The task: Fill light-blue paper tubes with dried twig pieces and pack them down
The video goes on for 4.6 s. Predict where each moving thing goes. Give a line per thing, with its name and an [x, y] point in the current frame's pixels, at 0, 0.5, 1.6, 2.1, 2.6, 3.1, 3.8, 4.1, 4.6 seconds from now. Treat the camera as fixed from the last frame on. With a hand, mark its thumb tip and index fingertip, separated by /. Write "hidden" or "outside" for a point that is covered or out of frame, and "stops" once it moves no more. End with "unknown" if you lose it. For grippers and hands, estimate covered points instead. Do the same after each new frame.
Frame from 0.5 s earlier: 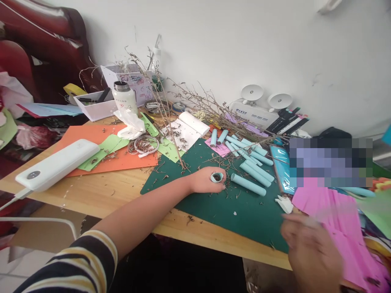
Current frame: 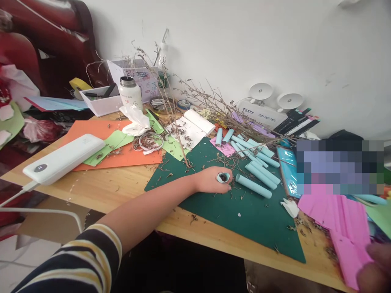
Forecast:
long translucent glue stick: [343, 227] [344, 232] [307, 238] [297, 187] [282, 173] [274, 148] [275, 174] [274, 164] [273, 171]

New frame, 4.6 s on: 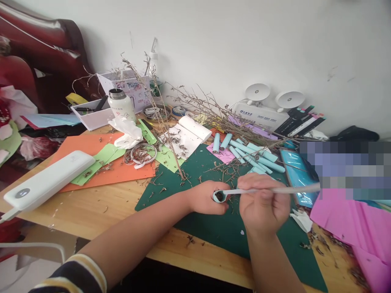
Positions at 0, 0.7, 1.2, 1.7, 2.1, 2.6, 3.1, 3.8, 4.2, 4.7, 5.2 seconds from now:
long translucent glue stick: [275, 190] [241, 177] [281, 197] [236, 185] [311, 216] [253, 163] [262, 155] [266, 155] [275, 157] [287, 169] [301, 178]
left hand: [224, 208]/[222, 203] [231, 209]/[237, 202] [222, 209]/[222, 203] [224, 206]/[225, 203] [222, 205]/[221, 200] [223, 206]/[226, 204] [226, 203]/[233, 201] [224, 201]/[234, 199] [222, 201]/[238, 199] [226, 200]/[242, 197] [223, 201]/[241, 197]
right hand: [262, 191]/[253, 189] [219, 197]/[215, 202] [268, 198]/[257, 198] [226, 195]/[219, 199] [277, 208]/[265, 201] [228, 190]/[220, 187] [229, 189]/[221, 187] [219, 188]/[215, 194] [222, 187]/[214, 190] [221, 192]/[212, 191] [225, 192]/[215, 192]

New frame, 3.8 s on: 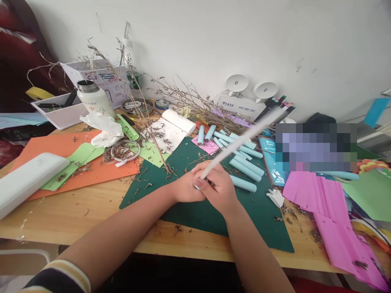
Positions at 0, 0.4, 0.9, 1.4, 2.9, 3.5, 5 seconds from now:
long translucent glue stick: [238, 143] [246, 144] [255, 154] [266, 160] [255, 152] [253, 152] [244, 146]
left hand: [207, 190]/[215, 187] [205, 190]/[219, 187] [208, 189]/[222, 185] [206, 190]/[221, 185] [205, 192]/[223, 181] [205, 192]/[219, 186] [203, 194]/[206, 191]
right hand: [198, 178]/[196, 184] [201, 177]/[194, 180] [200, 181]/[191, 182] [204, 181]/[195, 182] [203, 178]/[196, 182] [203, 179]/[197, 184] [207, 179]/[200, 184]

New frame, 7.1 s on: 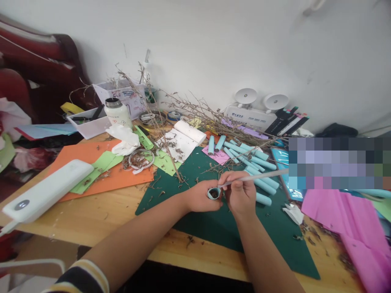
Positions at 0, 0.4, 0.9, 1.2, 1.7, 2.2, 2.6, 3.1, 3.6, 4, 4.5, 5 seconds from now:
long translucent glue stick: [257, 177] [258, 173] [267, 154] [261, 150] [245, 142] [233, 145] [279, 186] [277, 176] [327, 199] [280, 207] [260, 154] [234, 162]
left hand: [219, 205]/[217, 200] [218, 206]/[216, 203] [220, 207]/[216, 205] [218, 208]/[215, 205] [218, 210]/[216, 208] [219, 210]/[215, 207] [219, 206]/[217, 203] [220, 206]/[217, 202] [221, 206]/[217, 203] [222, 207]/[217, 204] [217, 200]/[220, 198] [219, 201]/[218, 197]
right hand: [235, 182]/[229, 182] [235, 180]/[228, 183] [233, 179]/[227, 183] [233, 179]/[225, 184] [229, 175]/[223, 183] [227, 172]/[224, 183] [251, 186]/[237, 189] [276, 176]/[260, 179] [298, 231]/[290, 222] [250, 209]/[248, 214] [220, 191]/[214, 189] [218, 194]/[219, 192]

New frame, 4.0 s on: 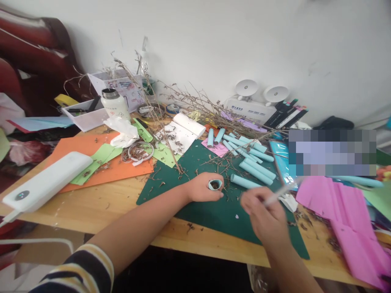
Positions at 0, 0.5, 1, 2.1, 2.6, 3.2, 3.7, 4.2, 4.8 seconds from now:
light-blue paper tube: [214, 185] [213, 177] [213, 180] [218, 182] [216, 182] [215, 184] [215, 185] [214, 183] [211, 183]
long translucent glue stick: [278, 194] [260, 144] [234, 152] [254, 159] [253, 167] [266, 166] [267, 171] [287, 177] [261, 170]
left hand: [221, 195]/[217, 192] [217, 189]/[219, 187] [218, 190]/[218, 186] [224, 190]/[218, 190] [222, 190]/[221, 189] [224, 191]/[221, 190] [226, 193]/[220, 191] [225, 192]/[225, 189] [225, 189]/[224, 187]
right hand: [248, 196]/[247, 201] [219, 180]/[214, 179] [217, 183]/[218, 181] [238, 169]/[238, 159] [234, 176]/[234, 166] [236, 176]/[238, 163] [245, 178]/[251, 166] [245, 180]/[245, 175] [238, 178]/[227, 177]

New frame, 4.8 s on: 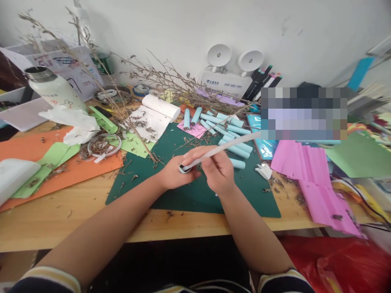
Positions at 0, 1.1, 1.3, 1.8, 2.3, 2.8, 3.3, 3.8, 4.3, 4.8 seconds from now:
long translucent glue stick: [226, 146] [238, 133] [243, 146] [299, 130] [279, 117] [269, 127] [234, 105] [227, 96] [215, 117] [220, 140]
left hand: [199, 172]/[199, 170] [199, 173]/[200, 171] [200, 173]/[200, 171] [198, 172]/[190, 173] [197, 171]/[190, 173] [197, 172]/[189, 172] [197, 173]/[189, 173] stops
right hand: [203, 159]/[193, 160] [194, 162]/[187, 165] [193, 161]/[187, 163] [252, 143]/[243, 144] [280, 130]/[276, 131] [243, 123]/[236, 126] [213, 119]/[211, 112] [220, 102]/[215, 117] [206, 127]/[203, 157] [210, 141]/[210, 166]

